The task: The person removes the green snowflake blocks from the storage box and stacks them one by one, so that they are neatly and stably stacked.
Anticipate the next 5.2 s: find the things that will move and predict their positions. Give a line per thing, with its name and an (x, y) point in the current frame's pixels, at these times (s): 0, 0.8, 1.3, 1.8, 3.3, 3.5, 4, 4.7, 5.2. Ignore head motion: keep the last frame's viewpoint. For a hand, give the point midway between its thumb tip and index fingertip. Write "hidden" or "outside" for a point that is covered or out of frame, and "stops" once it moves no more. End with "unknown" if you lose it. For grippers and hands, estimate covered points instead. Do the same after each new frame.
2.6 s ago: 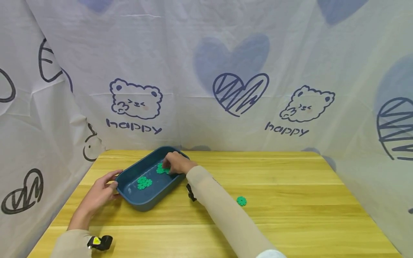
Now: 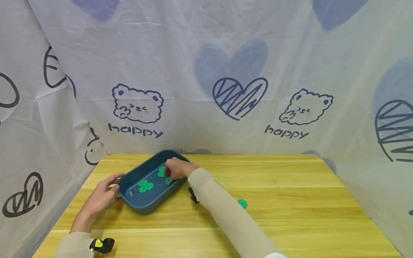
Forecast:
green snowflake block: (168, 181) (166, 176) (182, 175) (212, 185) (242, 201) stops
right hand: (167, 178) (167, 173) (182, 173) (210, 183) (238, 199) stops

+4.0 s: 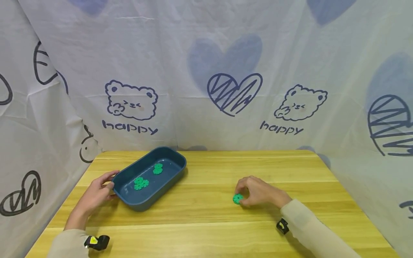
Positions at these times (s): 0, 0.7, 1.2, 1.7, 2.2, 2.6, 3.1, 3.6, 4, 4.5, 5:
right hand: (235, 196) (234, 196) (234, 196) (234, 196) (234, 196) (234, 196) (234, 196) (233, 190) (219, 177) (182, 167) (160, 167)

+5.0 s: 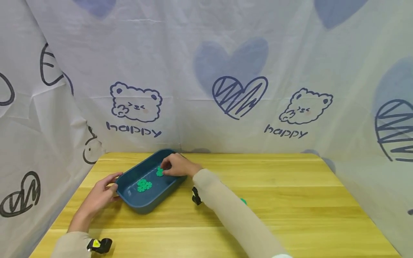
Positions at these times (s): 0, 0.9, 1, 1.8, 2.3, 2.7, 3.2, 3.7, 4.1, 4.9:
green snowflake block: (161, 169) (161, 174) (161, 174) (162, 171) (172, 170) (190, 174) (217, 182) (233, 190) (239, 198) (242, 200)
right hand: (163, 169) (161, 170) (162, 170) (160, 170) (169, 170) (186, 174) (210, 182) (226, 189) (232, 195) (235, 200)

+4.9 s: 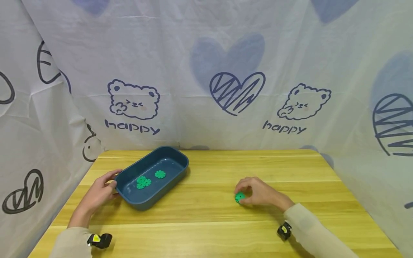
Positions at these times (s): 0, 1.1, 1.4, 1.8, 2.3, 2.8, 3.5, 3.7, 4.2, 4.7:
right hand: (233, 196) (233, 196) (233, 196) (233, 196) (224, 187) (201, 177) (168, 169) (164, 171) (161, 173) (161, 173)

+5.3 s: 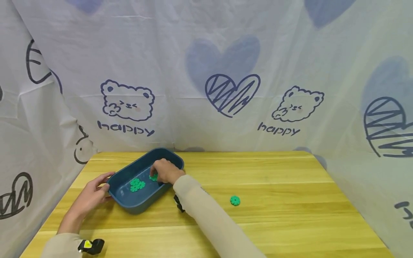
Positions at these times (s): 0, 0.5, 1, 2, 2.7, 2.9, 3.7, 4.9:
green snowflake block: (154, 177) (155, 177) (154, 178) (175, 172) (214, 182) (222, 185) (235, 198) (235, 199)
right hand: (157, 175) (156, 175) (155, 176) (175, 170) (211, 180) (219, 184) (233, 196) (232, 197)

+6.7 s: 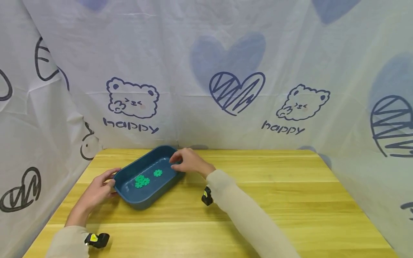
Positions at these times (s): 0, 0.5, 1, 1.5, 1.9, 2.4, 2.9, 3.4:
right hand: (172, 163) (162, 168) (159, 171) (160, 172) (160, 173) (159, 174) (160, 175) (161, 170)

